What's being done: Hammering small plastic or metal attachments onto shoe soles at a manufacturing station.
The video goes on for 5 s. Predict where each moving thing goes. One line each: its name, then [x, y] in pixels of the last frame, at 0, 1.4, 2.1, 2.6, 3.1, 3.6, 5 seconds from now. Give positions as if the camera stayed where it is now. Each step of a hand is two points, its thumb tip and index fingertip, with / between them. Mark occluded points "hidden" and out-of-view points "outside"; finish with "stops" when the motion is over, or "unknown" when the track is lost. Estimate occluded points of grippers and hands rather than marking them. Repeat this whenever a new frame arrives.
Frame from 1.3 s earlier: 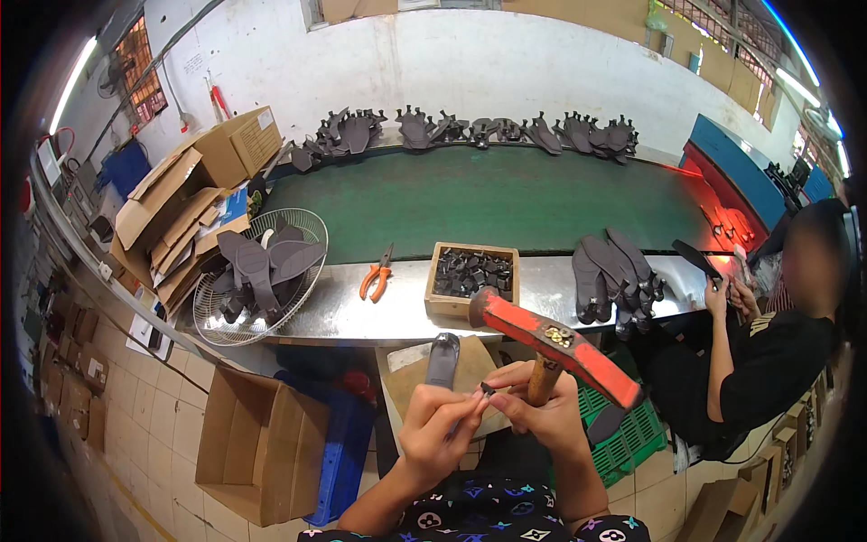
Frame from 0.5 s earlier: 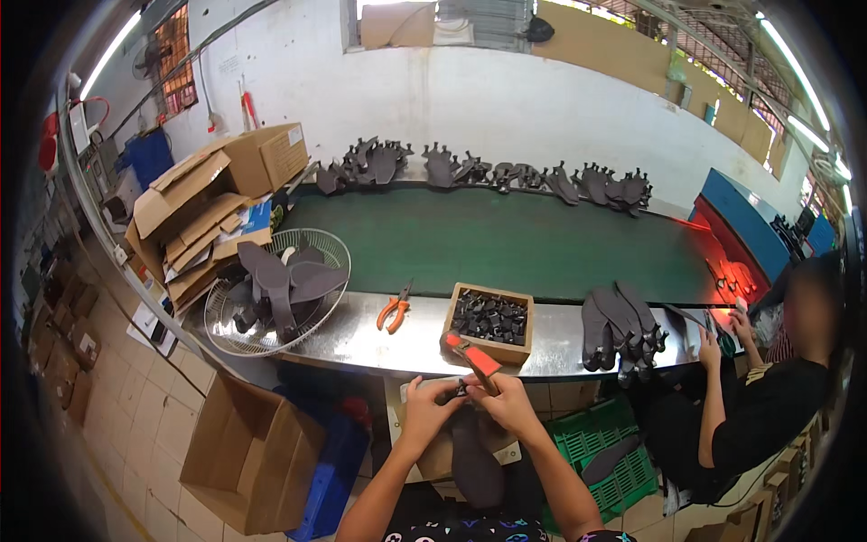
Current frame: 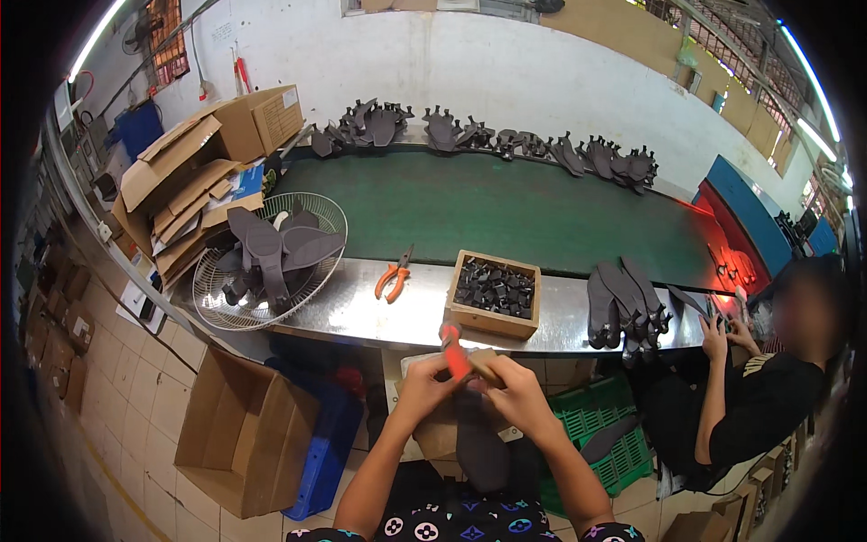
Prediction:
red-headed hammer with wooden handle: [467, 363] [519, 389] [460, 420] [460, 420] [460, 420] [460, 420] [584, 369]
dark gray heeled shoe sole: [480, 436] [472, 454] [471, 523] [264, 249] stops
dark gray heeled shoe sole: hidden hidden hidden [636, 300] [586, 272] [359, 367] [484, 433]
small black heel tip: hidden [471, 407] [492, 468] hidden hidden hidden hidden
left hand: [464, 377]/[465, 361] [471, 425]/[474, 415] [477, 483]/[491, 476] [225, 287]/[207, 269] [438, 354]/[434, 318] [386, 377]/[348, 335] [502, 353]/[509, 347]
right hand: [480, 385]/[479, 366] [522, 413]/[524, 385] [507, 475]/[492, 450] [634, 328]/[646, 322] [591, 245]/[588, 252] [452, 419]/[476, 361] [558, 383]/[550, 363]

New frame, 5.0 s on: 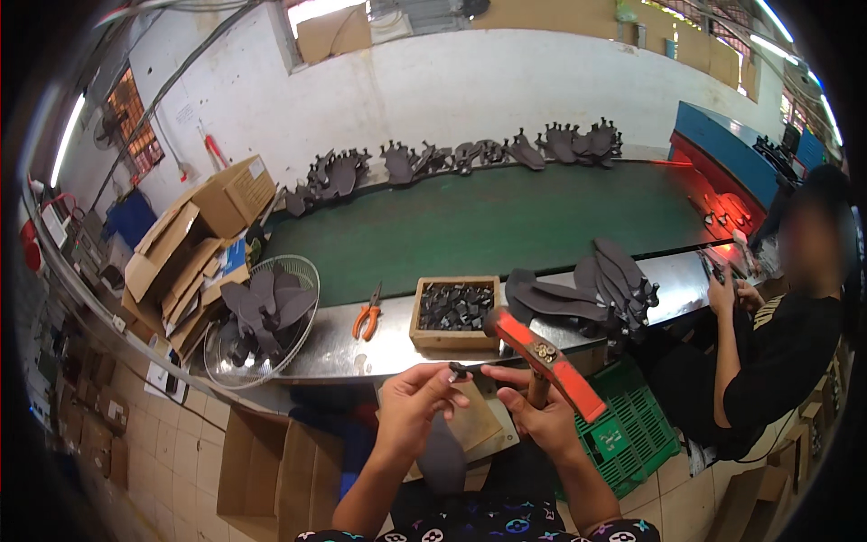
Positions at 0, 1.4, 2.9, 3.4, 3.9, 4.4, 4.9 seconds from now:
red-headed hammer with wooden handle: [542, 371] [439, 398] [490, 396] [453, 423] stops
dark gray heeled shoe sole: [442, 447] [461, 458] [467, 456] [466, 534] outside [250, 304] [250, 304]
small black heel tip: [461, 369] hidden hidden [454, 479] [477, 493] hidden hidden
left hand: [444, 372]/[454, 364] [440, 404]/[434, 387] [445, 423]/[443, 400] [451, 494]/[469, 500] [474, 507]/[506, 498] [220, 364]/[211, 360] [316, 382]/[297, 362]
right hand: [504, 391]/[498, 372] [452, 406]/[442, 392] [478, 421]/[476, 395] [478, 431]/[461, 416] [485, 482]/[460, 498] [565, 376]/[552, 368] [575, 284]/[578, 292]

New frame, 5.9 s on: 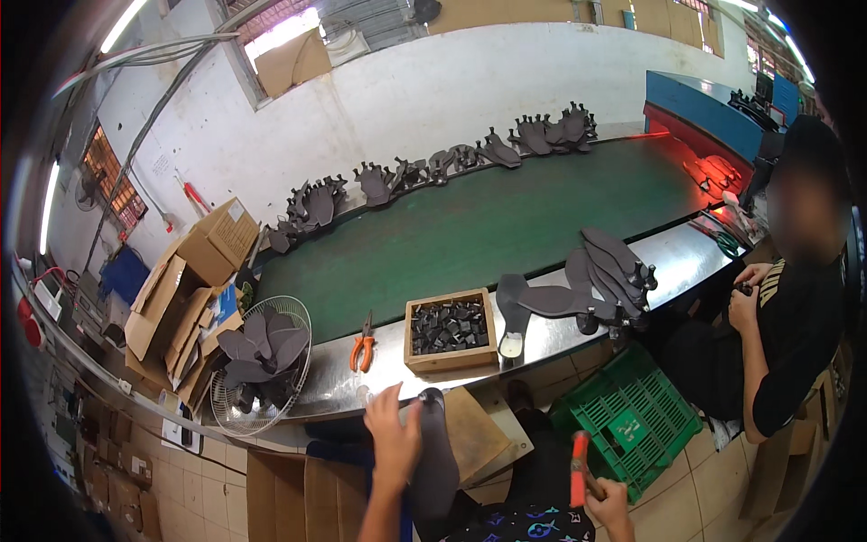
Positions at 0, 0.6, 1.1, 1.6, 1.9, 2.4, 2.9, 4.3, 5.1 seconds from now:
red-headed hammer with wooden handle: [585, 476] [572, 423] [552, 398] [536, 429] [489, 373] [456, 389] [449, 406] [457, 418] [460, 457]
dark gray heeled shoe sole: [432, 458] [438, 483] [438, 483] [438, 483] [431, 462] [457, 470] [455, 476] [438, 528] outside
small black heel tip: hidden hidden hidden [471, 460] [456, 401] [437, 411] [439, 410] [457, 480] [468, 508]
left hand: [416, 403]/[398, 382] [421, 327]/[416, 323] [450, 436]/[449, 429] [457, 477]/[460, 468] [439, 399]/[428, 387] [445, 416]/[437, 400] [442, 420]/[440, 404] [455, 496]/[460, 490] [460, 523]/[474, 523]
right hand: [582, 489]/[593, 489] [557, 435]/[557, 444] [509, 425]/[490, 419] [481, 459]/[474, 449] [462, 407]/[461, 398] [448, 410]/[447, 398] [453, 417]/[445, 396] [475, 436]/[464, 413] [473, 495]/[454, 501]

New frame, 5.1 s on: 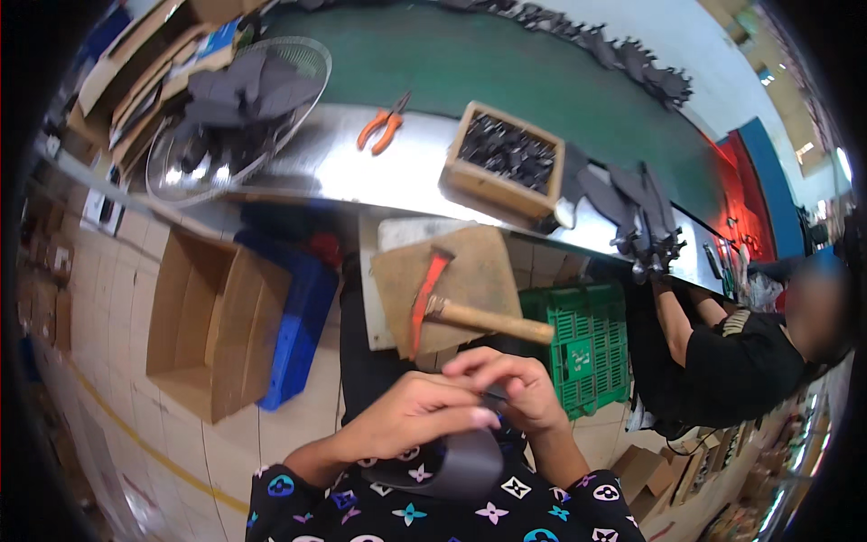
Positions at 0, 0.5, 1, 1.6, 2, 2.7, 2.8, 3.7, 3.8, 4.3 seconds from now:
red-headed hammer with wooden handle: [458, 313] [458, 313] [458, 313] [519, 353] [551, 390] [579, 342] [600, 321] [572, 280] [573, 280] [559, 260]
dark gray heeled shoe sole: [458, 461] [239, 95] stops
dark gray shoe sole with white heel patch: [570, 183] [570, 183] [455, 206] [423, 303] [421, 274] [437, 288] [437, 288] [416, 278] [419, 282] [458, 315]
small black heel tip: hidden hidden hidden hidden hidden [497, 144] [499, 152] [521, 277] [521, 277] [500, 257]
square brown work pad: [447, 289] [447, 289] [451, 286] [455, 283] [457, 259] [464, 262] [464, 262] [464, 262] [464, 262] [441, 266]
left hand: [479, 415]/[483, 416] [179, 152]/[144, 164] [487, 280]/[497, 206] [430, 246]/[412, 222] [420, 222]/[402, 179] [494, 146]/[495, 139] [505, 160]/[510, 149] [442, 205]/[430, 188] [444, 205]/[431, 189] [456, 243]/[448, 224]
right hand: [521, 384]/[470, 379] [566, 236]/[578, 215] [558, 302]/[556, 255] [515, 377]/[520, 372] [528, 382]/[529, 382] [564, 330]/[558, 319] [577, 312]/[570, 293] [532, 278]/[522, 274] [531, 279]/[522, 275] [511, 269]/[505, 252]

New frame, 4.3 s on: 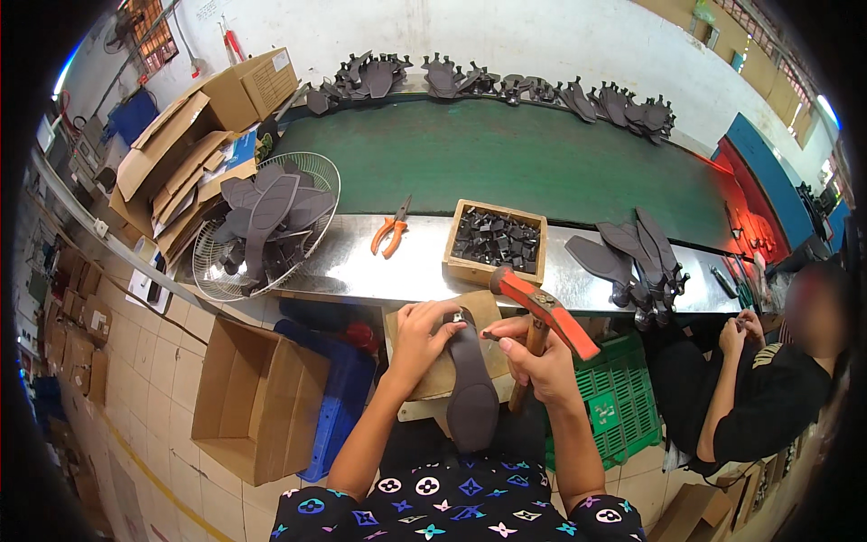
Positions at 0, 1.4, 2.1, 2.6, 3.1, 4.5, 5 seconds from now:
red-headed hammer with wooden handle: [539, 329] [480, 303] [510, 317] [490, 321] [541, 317] [471, 353] [471, 353]
dark gray shoe sole with white heel patch: [470, 386] [472, 390] [473, 385] [474, 388] [475, 395] [501, 503] [454, 426]
small black heel tip: [489, 335] [460, 316] [463, 314] [463, 323] [463, 333] hidden hidden
left hand: [461, 326]/[453, 310] [463, 326]/[457, 307] [462, 326]/[463, 312] [467, 337]/[447, 297] [464, 351]/[462, 329] [504, 467]/[508, 438] [457, 422]/[466, 400]
right hand: [498, 343]/[494, 330] [474, 321]/[471, 302] [499, 336]/[498, 306] [489, 344]/[487, 321] [523, 338]/[524, 295] [500, 456]/[480, 429] [515, 368]/[510, 349]

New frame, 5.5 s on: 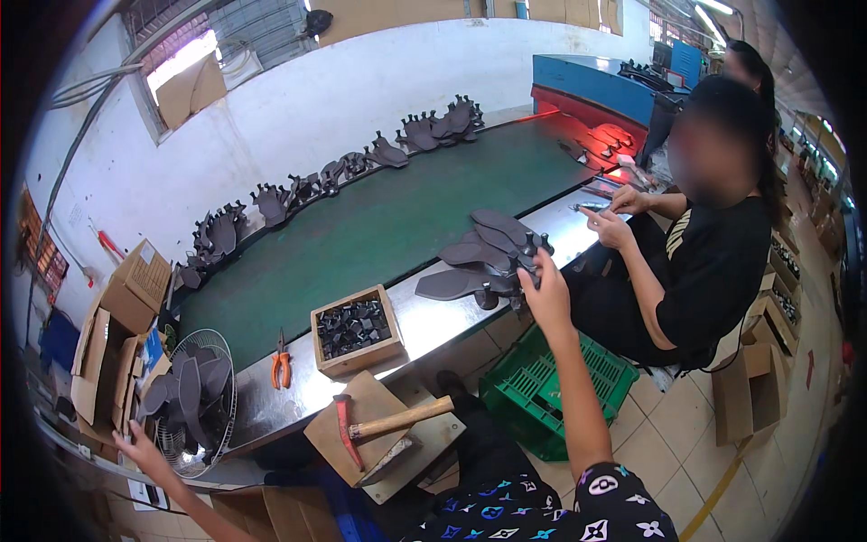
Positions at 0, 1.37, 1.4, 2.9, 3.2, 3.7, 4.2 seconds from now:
red-headed hammer with wooden handle: [377, 427] [377, 427] [377, 427] [377, 427] [425, 411] [554, 385] [472, 366]
dark gray heeled shoe sole: [499, 255] [474, 253] [471, 252] [339, 441] [369, 461] stops
left hand: [133, 417]/[117, 423] [236, 416]/[216, 380] [238, 415]/[219, 379] [267, 389]/[278, 385] [322, 400]/[330, 393] [341, 340]/[337, 332] [343, 368]/[349, 357]
right hand: [521, 272]/[530, 259] [462, 242]/[470, 248] [461, 235]/[467, 243] [421, 365]/[411, 321] [476, 413]/[465, 397] [536, 403]/[533, 398] [448, 394]/[441, 381]

